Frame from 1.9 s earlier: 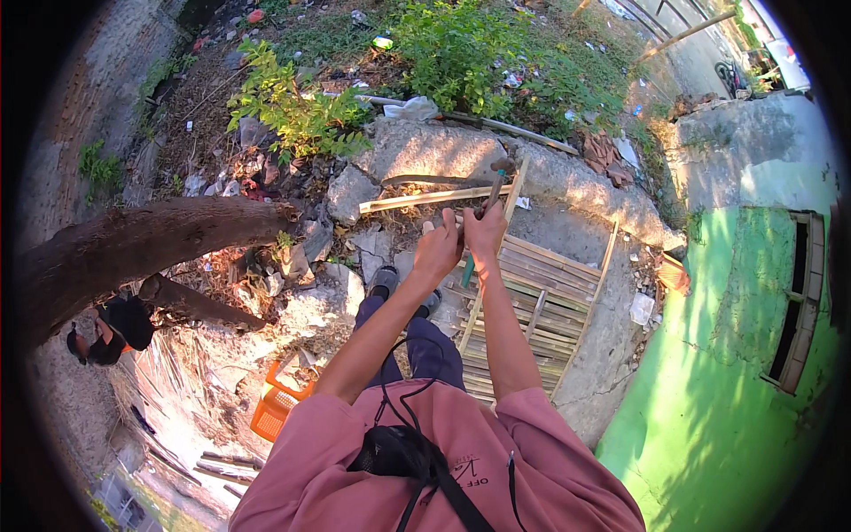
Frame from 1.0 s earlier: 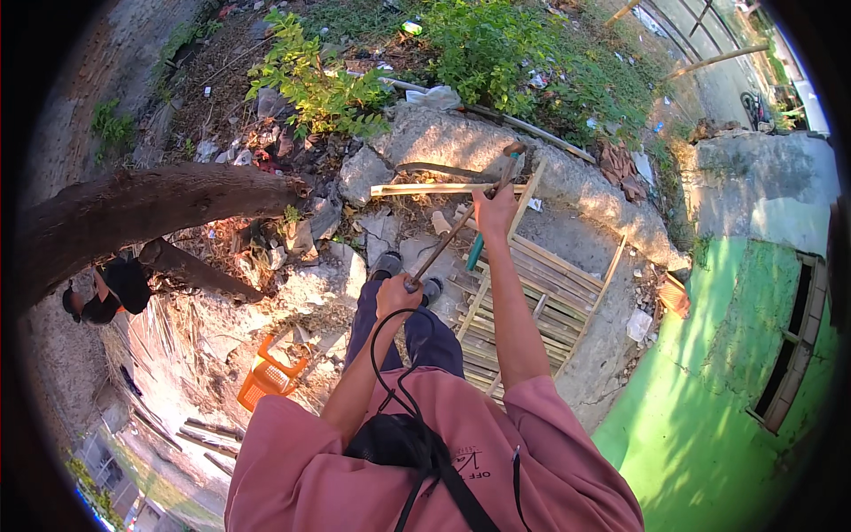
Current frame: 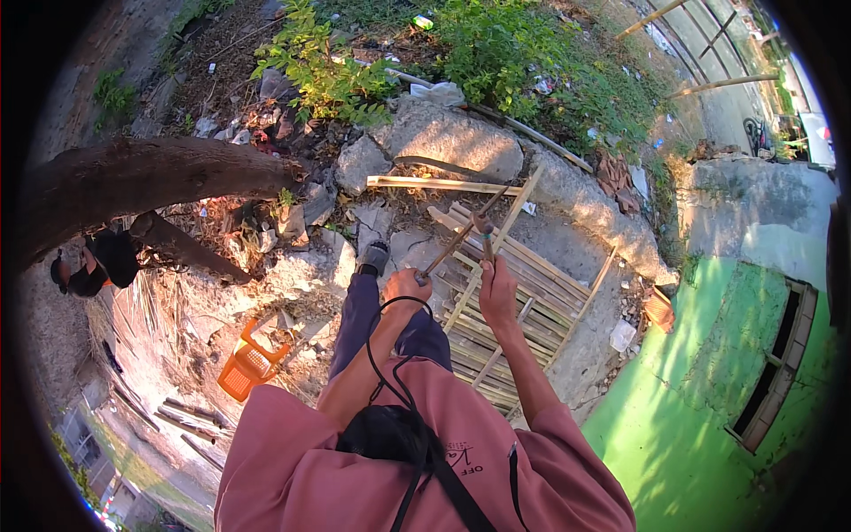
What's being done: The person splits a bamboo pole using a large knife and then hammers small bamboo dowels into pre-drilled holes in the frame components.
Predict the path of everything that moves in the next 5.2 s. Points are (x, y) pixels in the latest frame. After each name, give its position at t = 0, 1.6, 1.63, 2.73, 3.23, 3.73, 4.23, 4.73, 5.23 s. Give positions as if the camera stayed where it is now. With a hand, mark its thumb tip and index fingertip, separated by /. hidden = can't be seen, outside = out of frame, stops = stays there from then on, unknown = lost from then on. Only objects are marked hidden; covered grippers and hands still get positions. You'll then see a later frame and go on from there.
hammer with teal handle: (488, 253) (496, 253) (484, 246) (482, 237) (476, 239) (484, 239) (484, 237) (483, 234) (485, 229)
large knife with wooden handle: (455, 239) (454, 229) (457, 228) (447, 221) (450, 222) (443, 223) (443, 231) (444, 229) (434, 241)
short partly split bamboo pole: (445, 219) (469, 217) (471, 218) (459, 216) (461, 216) (453, 218) (454, 218) (457, 216) (451, 216)
left hand: (426, 276)/(418, 275) (426, 271)/(418, 267) (428, 270)/(420, 266) (415, 263)/(410, 260) (420, 262)/(415, 261) (413, 264)/(406, 263) (413, 267)/(406, 264) (416, 265)/(408, 262) (407, 270)/(399, 271)
right hand: (487, 259)/(488, 256) (488, 258)/(492, 252) (489, 257)/(494, 251) (474, 247)/(478, 247) (479, 245)/(480, 247) (478, 243)/(481, 245) (480, 242)/(482, 245) (483, 238)/(485, 237) (485, 228)/(484, 233)

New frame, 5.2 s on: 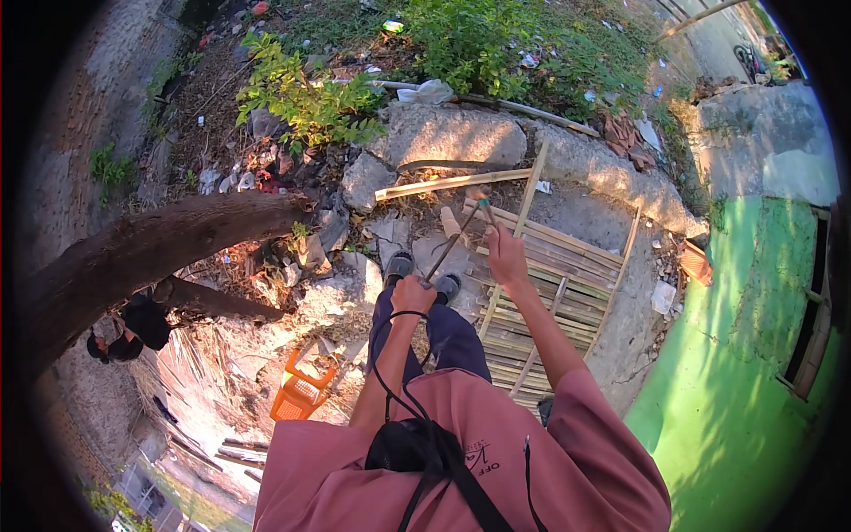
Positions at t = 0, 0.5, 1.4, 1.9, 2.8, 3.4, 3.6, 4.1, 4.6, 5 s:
hammer with teal handle: (492, 226) (492, 234) (492, 254) (480, 244) (475, 243) (478, 242) (478, 235) (464, 237) (475, 239) (458, 244)
large knife with wooden handle: (448, 246) (435, 243) (431, 223) (437, 220) (436, 219) (407, 218) (419, 218) (402, 219) (416, 225) (417, 219)
short partly split bamboo pole: (451, 223) (445, 224) (453, 218) (455, 217) (446, 227) (430, 218) (442, 218) (422, 220) stops
left hand: (427, 281)/(420, 282) (412, 281)/(406, 278) (390, 233)/(385, 230) (395, 230)/(388, 227) (394, 233)/(385, 230) (381, 233)/(373, 229) (395, 232)/(389, 229) (380, 238)/(372, 232) (381, 237)/(379, 227) (381, 234)/(383, 221)
right hand: (491, 226)/(492, 230) (487, 239)/(492, 238) (489, 262)/(489, 263) (479, 253)/(483, 257) (474, 249)/(480, 252) (475, 245)/(479, 243) (475, 241)/(480, 243) (462, 243)/(467, 244) (475, 240)/(473, 245) (456, 247)/(459, 250)

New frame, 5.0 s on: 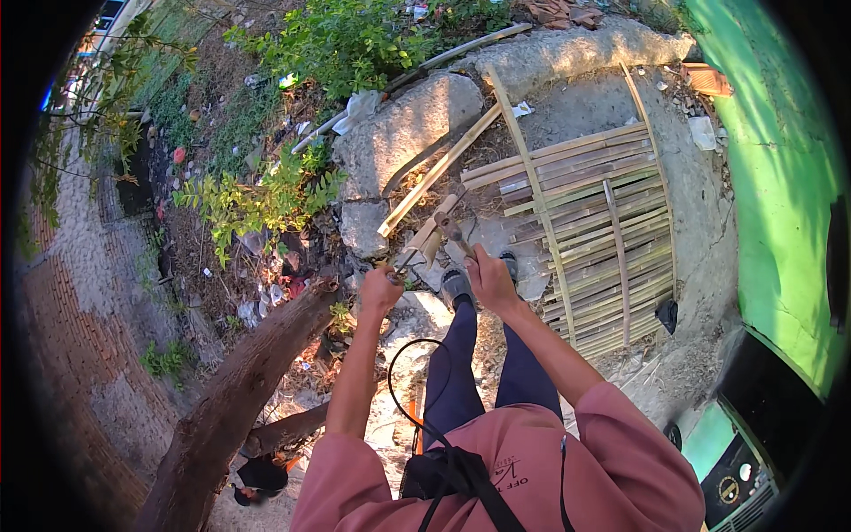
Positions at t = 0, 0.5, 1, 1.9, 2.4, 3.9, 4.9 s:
hammer with teal handle: (465, 250) (495, 256) (473, 240) (467, 229) (468, 221) (501, 219) (494, 190)
large knife with wooden handle: (420, 243) (429, 227) (431, 250) (428, 238) (433, 229) (426, 217) (424, 178)
short partly split bamboo pole: (429, 234) (439, 217) (440, 228) (437, 227) (438, 225) (425, 219) (435, 165)
left hand: (396, 281)/(392, 267) (405, 269)/(399, 253) (411, 280)/(405, 268) (406, 272)/(402, 258) (409, 267)/(404, 256) (396, 259)/(390, 246) (397, 202)/(389, 194)
right hand: (465, 255)/(471, 254) (495, 258)/(502, 260) (474, 249)/(481, 249) (469, 236)/(478, 234) (470, 233)/(479, 231) (502, 223)/(502, 229) (495, 190)/(492, 195)

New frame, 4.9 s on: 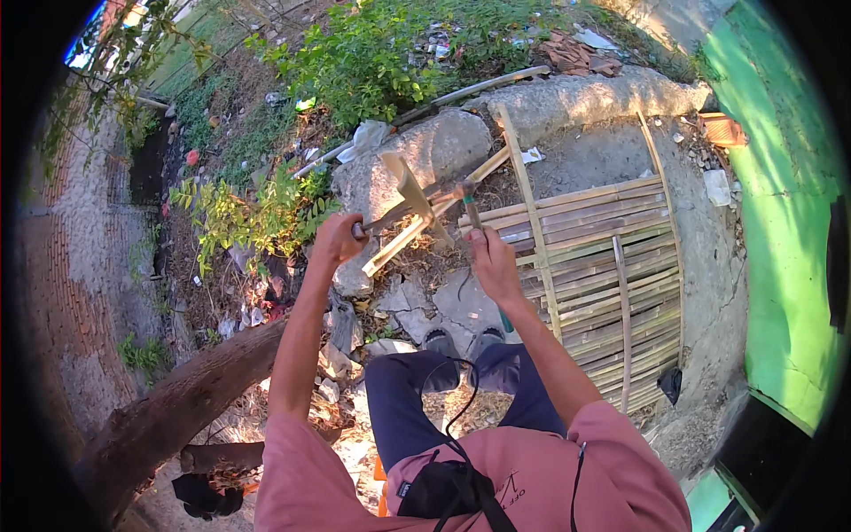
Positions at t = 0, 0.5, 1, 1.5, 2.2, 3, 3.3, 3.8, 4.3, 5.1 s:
hammer with teal handle: (476, 226) (505, 189) (543, 191) (528, 208) (522, 217) (500, 242) (523, 210) (501, 223) (508, 205) (502, 210)
large knife with wooden handle: (402, 210) (422, 198) (428, 244) (423, 246) (422, 253) (419, 250) (417, 243) (416, 247) (406, 243) (404, 239)
short partly split bamboo pole: (415, 197) (447, 180) (457, 210) (452, 219) (449, 226) (449, 219) (446, 205) (444, 212) (428, 210) (425, 210)
left hand: (367, 234)/(360, 225) (401, 226)/(384, 219) (408, 262)/(404, 256) (401, 263)/(397, 259) (402, 270)/(399, 267) (398, 276)/(397, 270) (390, 269)/(389, 267) (392, 272)/(391, 271) (386, 270)/(385, 267) (383, 265)/(383, 261)
right hand: (477, 225)/(474, 233) (507, 191)/(503, 199) (541, 194)/(532, 198) (523, 214)/(522, 218) (514, 216)/(513, 222) (497, 229)/(503, 233) (514, 207)/(512, 214) (491, 225)/(497, 230) (498, 206)/(502, 212) (494, 209)/(497, 219)

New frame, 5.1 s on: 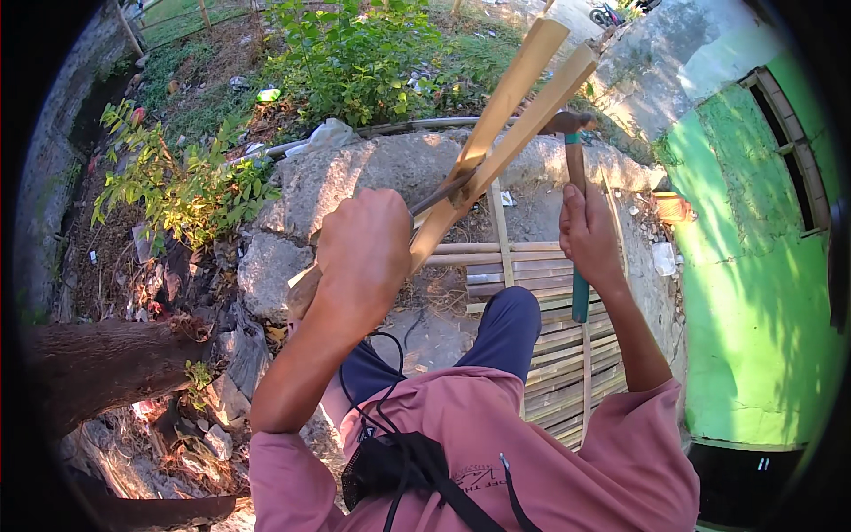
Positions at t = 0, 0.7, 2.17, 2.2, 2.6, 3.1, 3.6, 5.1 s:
hammer with teal handle: (577, 189) (624, 153) (609, 153) (580, 165) (544, 219) (548, 217) (555, 244) (544, 300)
large knife with wooden handle: (432, 198) (436, 199) (421, 206) (426, 206) (429, 214) (434, 220) (436, 215) (356, 241)
short partly split bamboo pole: (485, 157) (493, 160) (480, 149) (486, 148) (492, 159) (490, 165) (494, 164) (357, 217)
left hand: (381, 233)/(380, 229) (391, 233)/(389, 230) (374, 242)/(369, 236) (377, 242)/(372, 235) (389, 237)/(385, 227) (402, 246)/(396, 238) (393, 249)/(382, 236) (322, 265)/(314, 236)
right hand: (569, 184)/(562, 203) (615, 137)/(611, 169) (575, 166)/(570, 176) (571, 167)/(567, 173) (535, 219)/(536, 223) (537, 213)/(541, 230) (555, 237)/(544, 252) (542, 300)/(529, 303)

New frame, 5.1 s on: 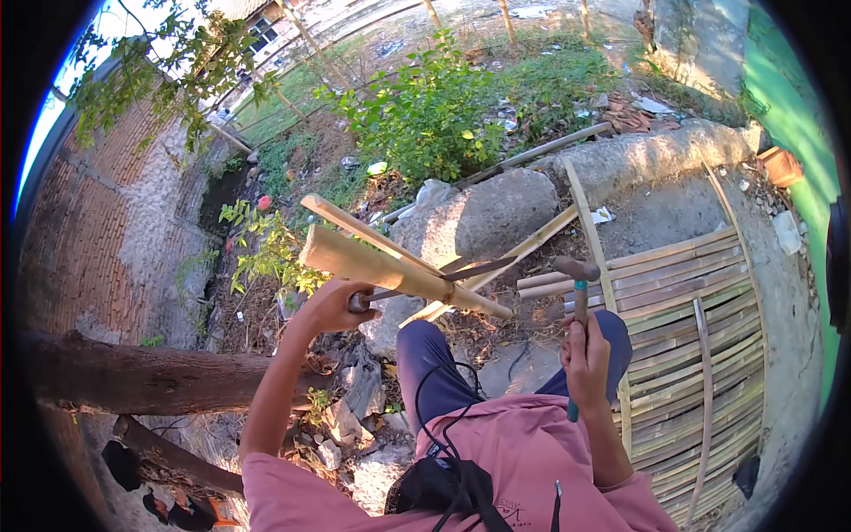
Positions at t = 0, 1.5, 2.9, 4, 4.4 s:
hammer with teal handle: (580, 319) (597, 211) (577, 246) (550, 264) (559, 255)
large knife with wooden handle: (406, 289) (455, 276) (467, 270) stops
short partly split bamboo pole: (403, 270) (498, 200) (519, 211) (513, 204) (508, 198)
left hand: (378, 309)/(372, 288) (408, 307)/(412, 295) (437, 310)/(432, 300) (439, 306)/(435, 297) (436, 300)/(432, 293)
right hand: (575, 320)/(565, 325) (576, 218)/(581, 226) (560, 244)/(564, 264) (544, 260)/(556, 268) (551, 255)/(560, 262)

